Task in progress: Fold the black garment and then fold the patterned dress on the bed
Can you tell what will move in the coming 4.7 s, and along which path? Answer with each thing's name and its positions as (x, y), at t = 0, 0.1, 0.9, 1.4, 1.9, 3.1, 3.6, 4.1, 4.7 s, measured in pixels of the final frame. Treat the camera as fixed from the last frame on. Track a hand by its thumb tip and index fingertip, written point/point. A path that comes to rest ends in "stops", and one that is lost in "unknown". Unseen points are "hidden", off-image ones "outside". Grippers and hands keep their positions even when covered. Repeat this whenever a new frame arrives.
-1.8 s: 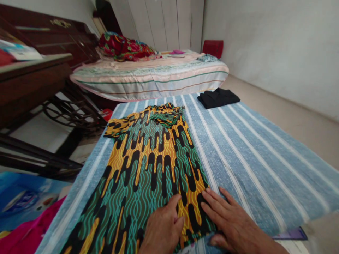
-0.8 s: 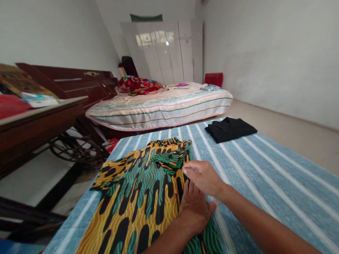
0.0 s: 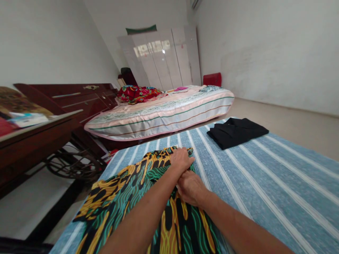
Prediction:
green, yellow and black patterned dress: (155, 215) (155, 215) (156, 214) (157, 214) (157, 214) (156, 220) (157, 219) (158, 222) (159, 222)
left hand: (191, 157)/(187, 154) (189, 155)/(187, 153) (189, 150)/(185, 151) (189, 147)/(187, 148) (184, 148)/(186, 144) (168, 166)/(168, 169) (139, 152)/(141, 156) (110, 158)/(107, 154) (157, 171)/(157, 175)
right hand: (179, 185)/(174, 182) (178, 185)/(175, 183) (177, 185)/(178, 187) (178, 185)/(178, 187) (178, 185)/(178, 185) (183, 180)/(181, 181) (183, 175)/(180, 171) (183, 178)/(181, 176) (184, 179)/(181, 178)

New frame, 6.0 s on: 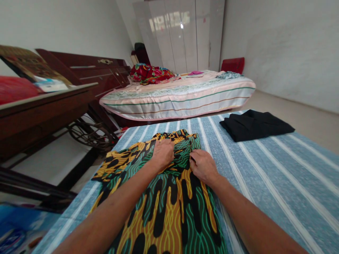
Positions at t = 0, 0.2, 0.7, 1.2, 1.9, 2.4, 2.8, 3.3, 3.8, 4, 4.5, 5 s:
green, yellow and black patterned dress: (161, 194) (162, 197) (162, 199) (159, 206) (151, 214) (154, 208) (154, 203) (155, 204) (150, 209) (150, 211) (151, 213) (149, 214)
left hand: (171, 151)/(173, 149) (190, 148)/(194, 148) (190, 145)/(192, 143) (183, 194)/(186, 186) (184, 194)/(185, 185) (163, 178)/(169, 173) (146, 158)/(146, 158) (130, 162)/(127, 161) (99, 174)/(99, 171) (95, 182)/(91, 179) (109, 187)/(104, 184) (95, 189)/(93, 186)
right hand: (192, 159)/(189, 159) (192, 162)/(190, 160) (191, 162)/(191, 161) (190, 162)/(190, 160) (184, 155)/(184, 150) (177, 158)/(182, 151) (176, 158)/(181, 152) (176, 158)/(182, 152) stops

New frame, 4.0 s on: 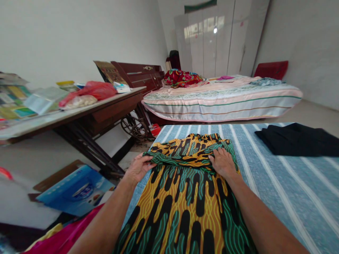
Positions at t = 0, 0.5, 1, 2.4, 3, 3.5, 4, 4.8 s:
left hand: (152, 159)/(150, 156) (159, 166)/(155, 162) (152, 164)/(150, 162) (168, 171)/(170, 171) (196, 171)/(199, 172) (199, 182)/(202, 183) (198, 175)/(198, 175) (147, 159)/(143, 163)

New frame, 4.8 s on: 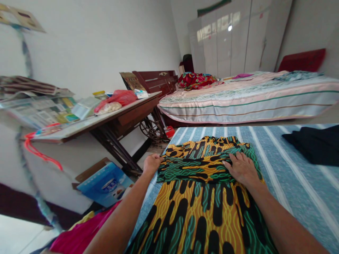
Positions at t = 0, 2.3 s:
left hand: (163, 158)/(160, 161) (165, 168)/(163, 167)
right hand: (225, 162)/(231, 155) (227, 149)/(224, 151)

